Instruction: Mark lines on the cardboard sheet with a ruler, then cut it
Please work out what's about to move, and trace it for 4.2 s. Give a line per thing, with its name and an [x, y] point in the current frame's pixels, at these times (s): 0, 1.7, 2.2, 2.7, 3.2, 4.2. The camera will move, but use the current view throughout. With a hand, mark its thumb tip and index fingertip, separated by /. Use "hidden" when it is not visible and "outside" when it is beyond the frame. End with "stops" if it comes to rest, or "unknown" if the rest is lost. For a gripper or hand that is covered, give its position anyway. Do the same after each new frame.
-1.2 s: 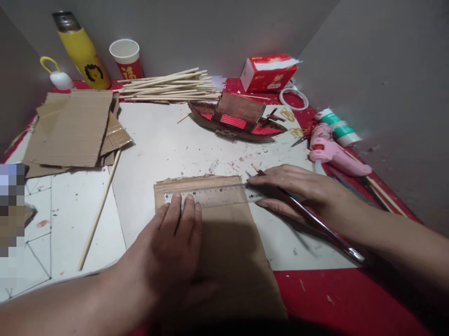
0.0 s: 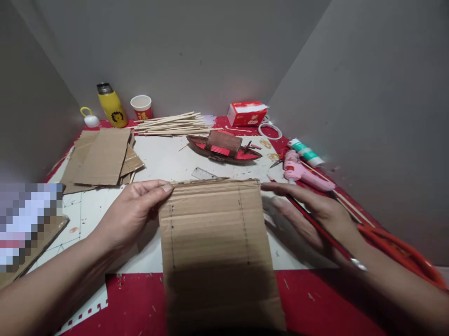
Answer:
marked cardboard sheet: [217, 254] [236, 281] [230, 269] [233, 264] [228, 262] [208, 221]
red pencil: [323, 230] [368, 234] [344, 227] [335, 222] [335, 223] [315, 218]
left hand: [179, 187]/[180, 201] [172, 190]/[159, 218] [174, 188]/[173, 198] [179, 185]/[183, 192] [174, 183]/[180, 189] unknown
right hand: [267, 200]/[258, 191] [272, 205]/[251, 215] [263, 206]/[245, 216] [264, 203]/[252, 221] [259, 204]/[248, 219] [249, 217]/[245, 219]

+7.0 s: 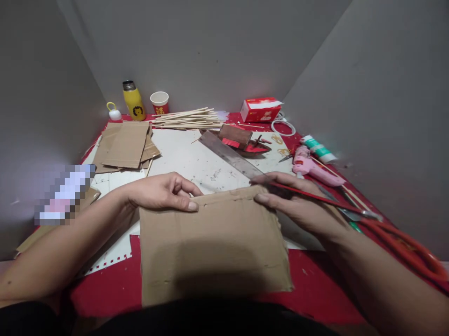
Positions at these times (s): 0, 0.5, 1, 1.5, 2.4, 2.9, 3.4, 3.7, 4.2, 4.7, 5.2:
marked cardboard sheet: [214, 246] [228, 186] [214, 229] [224, 223] [219, 226] [215, 235] [213, 241] stops
clear plastic ruler: [233, 158] [250, 164] [270, 171] [244, 165] [258, 171] [237, 162] [229, 196] [231, 202] [228, 202] [229, 204] [228, 208]
red pencil: [323, 199] [388, 203] [387, 262] [315, 211] [333, 226] [298, 207] [301, 243] [341, 167] [274, 156] [272, 152] [272, 151]
left hand: [204, 211]/[211, 212] [174, 150]/[178, 151] [187, 166]/[187, 153] [204, 200]/[208, 176] [213, 177]/[205, 167] [186, 173]/[179, 176] [224, 226]/[216, 191] [227, 219]/[219, 188] [223, 220]/[221, 189] [220, 220]/[226, 187] [217, 218]/[227, 188]
right hand: [253, 194]/[252, 186] [289, 181]/[289, 178] [299, 204]/[288, 197] [272, 188]/[267, 178] [279, 195]/[266, 192] [253, 184]/[247, 176] [255, 214]/[243, 202] [263, 151]/[253, 149] [236, 153]/[234, 158] [237, 154]/[237, 156] [237, 154]/[240, 156]

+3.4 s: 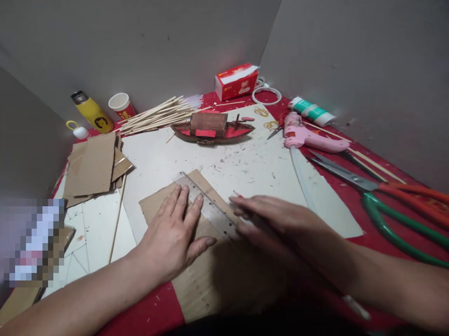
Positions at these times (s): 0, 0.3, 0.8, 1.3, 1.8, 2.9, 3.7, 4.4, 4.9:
clear plastic ruler: [209, 206] [215, 210] stops
red pencil: [302, 257] [331, 148] [252, 144] [249, 140] [249, 137] [235, 145] [239, 142] [233, 147] [230, 150]
left hand: [214, 240]/[200, 198] [214, 233]/[202, 195] [212, 233]/[204, 195] [209, 233]/[208, 192] [206, 231]/[210, 193] [209, 235]/[207, 196] stops
right hand: [242, 224]/[227, 211] [234, 146]/[222, 146] [210, 151]/[207, 158] [211, 151]/[210, 155] [211, 151]/[214, 154] [208, 168]/[207, 169] [209, 159]/[209, 161] [209, 165]/[209, 166] [206, 166]/[207, 169]

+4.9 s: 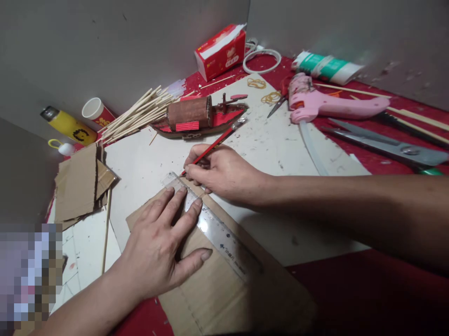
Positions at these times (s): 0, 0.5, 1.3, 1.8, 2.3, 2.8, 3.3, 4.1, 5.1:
red pencil: [214, 146] [214, 142] [213, 146] [212, 140] [210, 138] [213, 140] [214, 144] [232, 130] [235, 144]
left hand: [205, 250]/[199, 204] [205, 249]/[199, 203] [204, 251]/[199, 203] [205, 251]/[200, 202] [204, 250]/[199, 203] [204, 249]/[200, 202] [204, 248]/[200, 203] [205, 253]/[195, 213] [208, 264]/[189, 221]
right hand: [189, 170]/[189, 175] [192, 172]/[194, 178] [189, 171]/[188, 177] [193, 174]/[196, 179] [194, 174]/[200, 179] [193, 174]/[196, 178] [191, 171]/[191, 177] [192, 156]/[189, 161] [186, 149]/[183, 158]

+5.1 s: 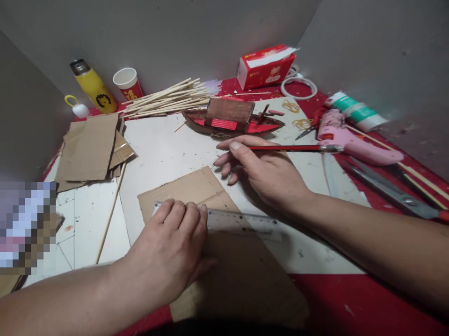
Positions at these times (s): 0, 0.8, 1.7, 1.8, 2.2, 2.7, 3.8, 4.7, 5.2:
clear plastic ruler: [217, 221] [215, 220] [214, 220] [214, 220] [209, 218] [205, 222] [200, 226] [190, 238] [138, 194]
red pencil: [281, 148] [262, 153] [278, 148] [277, 149] [277, 151] [277, 152] [278, 151] [276, 157] [277, 158]
left hand: [215, 254]/[204, 210] [213, 252]/[210, 204] [209, 233]/[203, 209] [203, 228]/[199, 220] [196, 230]/[193, 226] [181, 231]/[188, 233] [170, 248]/[180, 236] [183, 271]/[183, 277] [147, 208]/[137, 213]
right hand: [227, 140]/[217, 149] [213, 158]/[211, 168] [227, 138]/[215, 154] [228, 137]/[215, 154] [228, 140]/[214, 155] [229, 139]/[216, 155] [230, 137]/[216, 155] [223, 145]/[213, 158] [221, 145]/[213, 158]

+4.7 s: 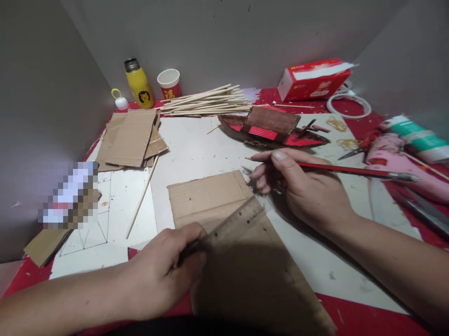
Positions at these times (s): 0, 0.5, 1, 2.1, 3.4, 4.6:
clear plastic ruler: [221, 231] [176, 182] [180, 198] [185, 207] [184, 209] [181, 217]
red pencil: [331, 168] [331, 169] [322, 176] [315, 183] [306, 192] [305, 188]
left hand: [213, 259]/[211, 265] [182, 196]/[172, 199] [189, 207]/[176, 207] [193, 240]/[187, 182] [190, 241]/[185, 184] [185, 252]/[192, 194]
right hand: [271, 148]/[253, 161] [268, 149]/[252, 161] [257, 157]/[245, 167] [249, 165]/[242, 170] [245, 174]/[243, 168] [246, 170]/[241, 168]

